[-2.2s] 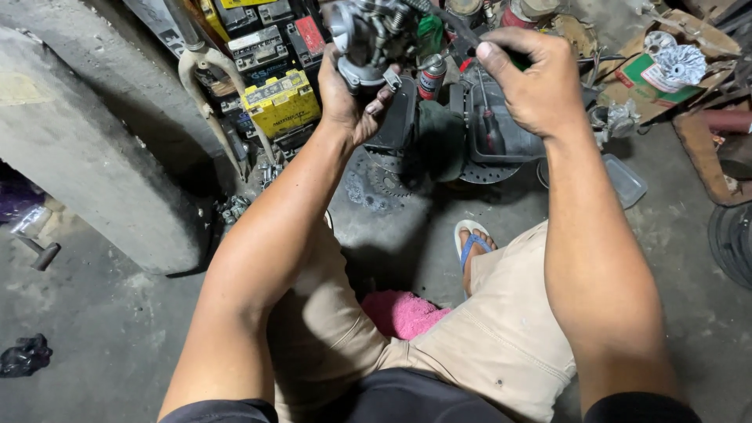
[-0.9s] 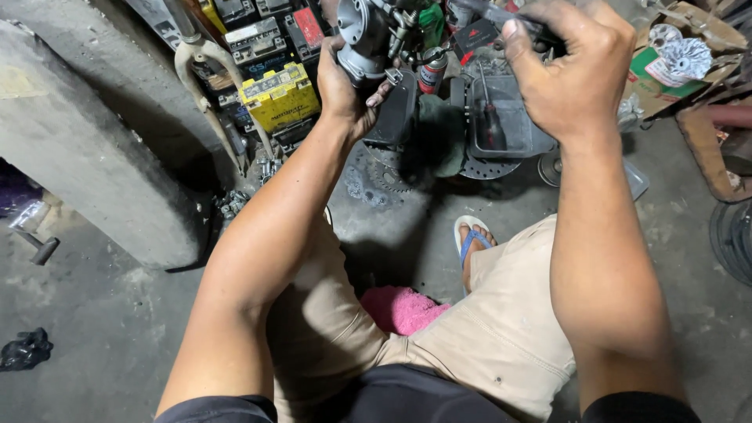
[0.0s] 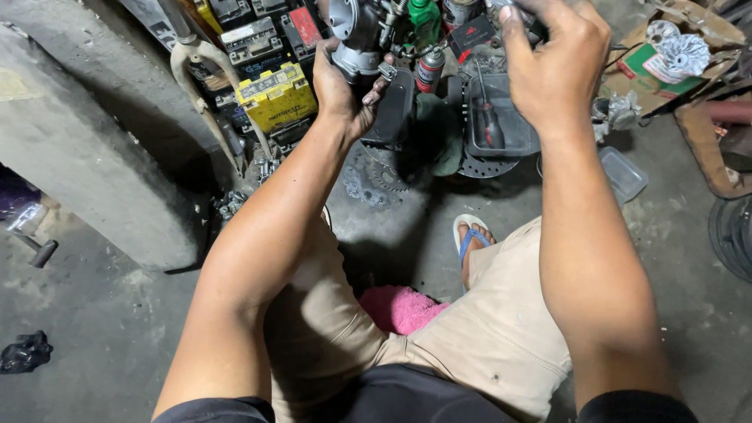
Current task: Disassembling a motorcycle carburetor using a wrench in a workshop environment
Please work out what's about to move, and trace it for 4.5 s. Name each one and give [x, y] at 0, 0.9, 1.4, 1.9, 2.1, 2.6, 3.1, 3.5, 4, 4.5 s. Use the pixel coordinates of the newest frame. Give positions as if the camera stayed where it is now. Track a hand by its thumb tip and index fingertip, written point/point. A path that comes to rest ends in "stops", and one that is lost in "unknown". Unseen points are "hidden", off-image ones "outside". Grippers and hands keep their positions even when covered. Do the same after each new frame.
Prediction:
toothbrush with green grip: [502, 6] [509, 4] [427, 68] [426, 64] [424, 58] [422, 65] [426, 84] [456, 67] [420, 55] [430, 61]
left hand: [335, 39]/[377, 39] [334, 39]/[359, 40] [322, 45]/[337, 33] [321, 45]/[335, 31] [320, 42]/[336, 29] [324, 44]/[346, 35] [324, 44]/[344, 35] [330, 39]/[354, 34] stops
right hand: [509, 17]/outside [509, 11]/outside [455, 78]/[470, 71] [448, 83]/[453, 67] [447, 82]/[448, 68] [442, 93]/[451, 82] [446, 108]/[462, 105] [482, 93]/[486, 85] [454, 69]/[453, 57] [463, 81]/[463, 64]

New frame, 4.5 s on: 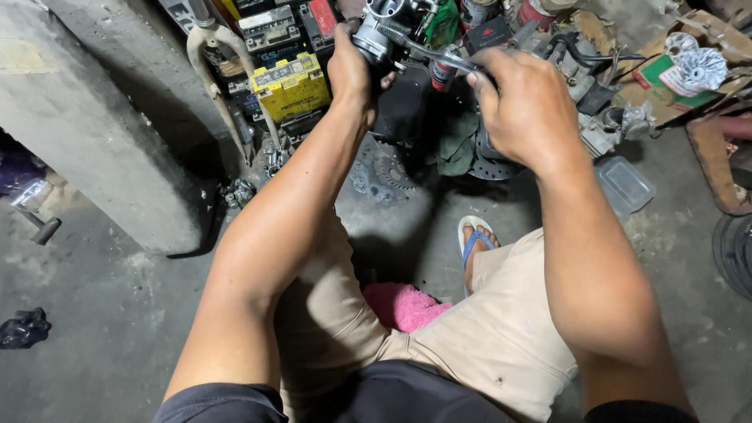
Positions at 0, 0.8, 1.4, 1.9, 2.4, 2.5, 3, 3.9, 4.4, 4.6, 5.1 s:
silver metal carburetor: [385, 24] [368, 26] [370, 26] [364, 25] [365, 24] [367, 24] [373, 25] [379, 20] [414, 23] [413, 19] [420, 20]
toothbrush with green grip: [449, 60] [424, 54] [427, 53] [431, 71] [431, 62] [434, 59] [434, 68] [499, 26] [471, 39] [489, 39] [506, 22]
left hand: [345, 28]/[368, 30] [342, 34]/[362, 24] [345, 33]/[372, 22] [336, 36]/[357, 24] [336, 36]/[353, 21] [338, 33]/[353, 17] [337, 31]/[358, 24] [377, 14]/outside [416, 32]/outside [409, 28]/outside [414, 30]/outside
right hand: [481, 81]/[481, 64] [443, 84]/[446, 76] [440, 80]/[447, 70] [448, 96]/[456, 90] [449, 90]/[454, 80] [447, 87]/[454, 78] [449, 95]/[458, 87] [514, 47]/[521, 33] [483, 66]/[485, 64] [498, 68]/[504, 62] [509, 44]/[516, 42]

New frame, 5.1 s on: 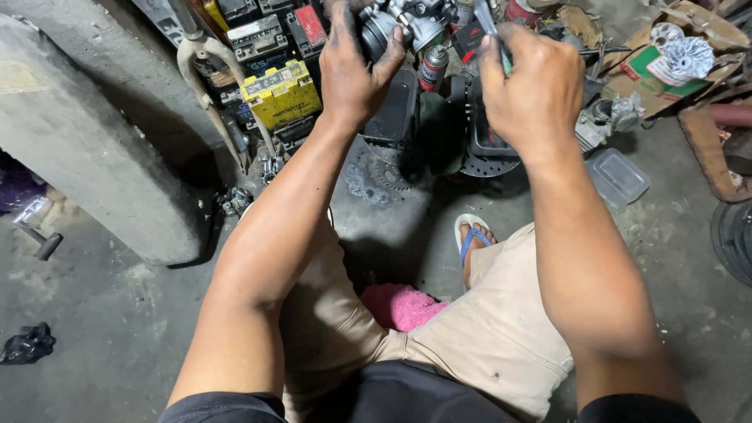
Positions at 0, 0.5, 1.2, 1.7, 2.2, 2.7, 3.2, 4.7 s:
silver metal carburetor: [403, 22] [408, 21] [391, 18] [409, 25] [413, 28] [411, 28] [415, 31] [406, 30]
toothbrush with green grip: [486, 21] [523, 12] [511, 14] [494, 30] [478, 30] [484, 21] [460, 34] [503, 22]
left hand: [398, 33]/[364, 2] [401, 38]/[372, 5] [381, 32]/outside [398, 40]/[371, 5] [408, 48]/[382, 7] [409, 56]/[392, 9] [407, 68]/[412, 23] [400, 53]/[378, 12]
right hand: [491, 42]/[498, 41] [527, 31]/[532, 31] [514, 39]/[519, 28] [508, 53]/[510, 29] [499, 45]/[504, 23] [514, 35]/[511, 19] [490, 56]/[491, 39] [519, 42]/[524, 23]

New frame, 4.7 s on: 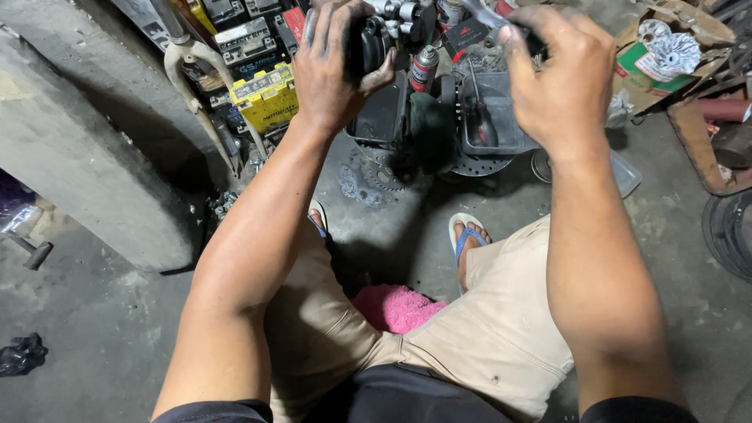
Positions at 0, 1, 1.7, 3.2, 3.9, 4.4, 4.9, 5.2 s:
silver metal carburetor: [394, 26] [392, 30] [383, 30] [370, 36] [375, 37] [387, 8] outside [384, 21]
toothbrush with green grip: [491, 18] [500, 16] [463, 34] [466, 40] [450, 42] [472, 26] [473, 7] [464, 21]
left hand: [388, 50]/[364, 8] [388, 48]/[361, 7] [384, 41]/outside [352, 37]/[330, 31] [358, 39]/[344, 47] [366, 23]/[356, 24] [364, 21]/[355, 22] [365, 36]/[354, 35]
right hand: [507, 37]/[512, 18] [513, 32]/[518, 13] [487, 49]/[492, 27] [480, 58]/[487, 44] [471, 53]/[476, 39] [489, 39]/[495, 26] [491, 27]/[498, 9] [488, 40]/[496, 24]

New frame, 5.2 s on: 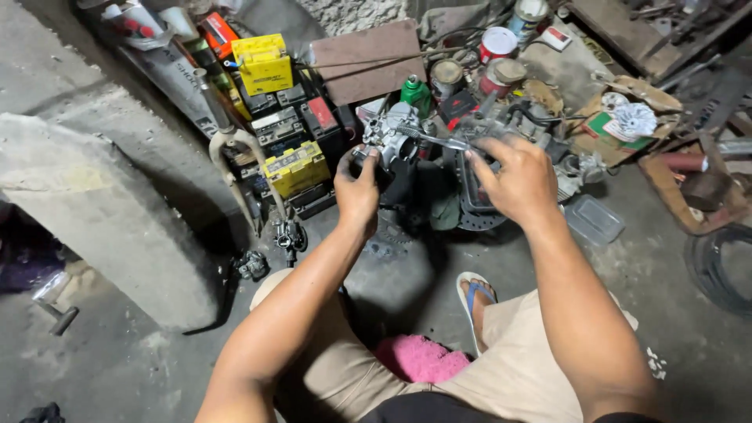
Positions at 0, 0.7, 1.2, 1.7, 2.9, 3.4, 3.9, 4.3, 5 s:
silver metal carburetor: [390, 137] [388, 128] [383, 122] [383, 124] [382, 129] [382, 129] [380, 125] [380, 123] [375, 121]
toothbrush with green grip: [455, 145] [459, 143] [459, 142] [461, 138] [455, 138] [456, 137] [468, 132] [460, 136] [445, 148]
left hand: [376, 150]/[366, 147] [370, 144]/[361, 137] [363, 141]/[361, 140] [363, 142]/[360, 141] [367, 144]/[356, 136] [365, 144]/[355, 136] [355, 142]/[349, 137] [358, 140]/[354, 136] [352, 141]/[354, 142]
right hand: [475, 158]/[479, 147] [475, 153]/[475, 144] [471, 154]/[470, 146] [473, 148]/[473, 142] [468, 151]/[470, 144] [471, 150]/[473, 144] [480, 143]/[480, 137] [473, 148]/[475, 142] [461, 158]/[461, 151]

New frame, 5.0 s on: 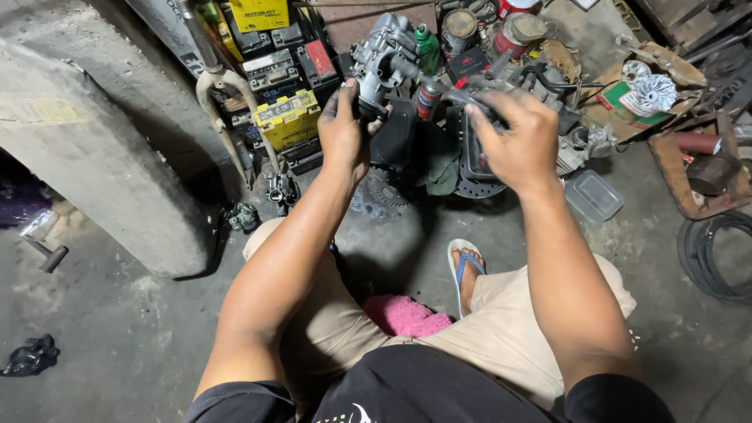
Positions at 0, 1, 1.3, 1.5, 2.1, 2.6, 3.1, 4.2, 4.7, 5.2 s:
toothbrush with green grip: [458, 96] [446, 97] [440, 113] [443, 107] [451, 101] [450, 94] [447, 96] [442, 119] [444, 103] [428, 115]
left hand: [354, 81]/[357, 83] [352, 84]/[355, 83] [360, 87]/[351, 80] [365, 88]/[352, 80] [355, 85]/[351, 81] [352, 82]/[361, 86] [363, 85]/[360, 82] [367, 87]/[352, 77] [372, 89]/[354, 74] [364, 87]/[349, 76]
right hand: [476, 109]/[477, 101] [465, 115]/[469, 107] [447, 129]/[463, 129] [457, 121]/[477, 123] [475, 110]/[483, 112] [468, 105]/[476, 107] [467, 102]/[479, 102] [444, 134]/[463, 131] [465, 110]/[474, 109] [443, 126]/[454, 144]

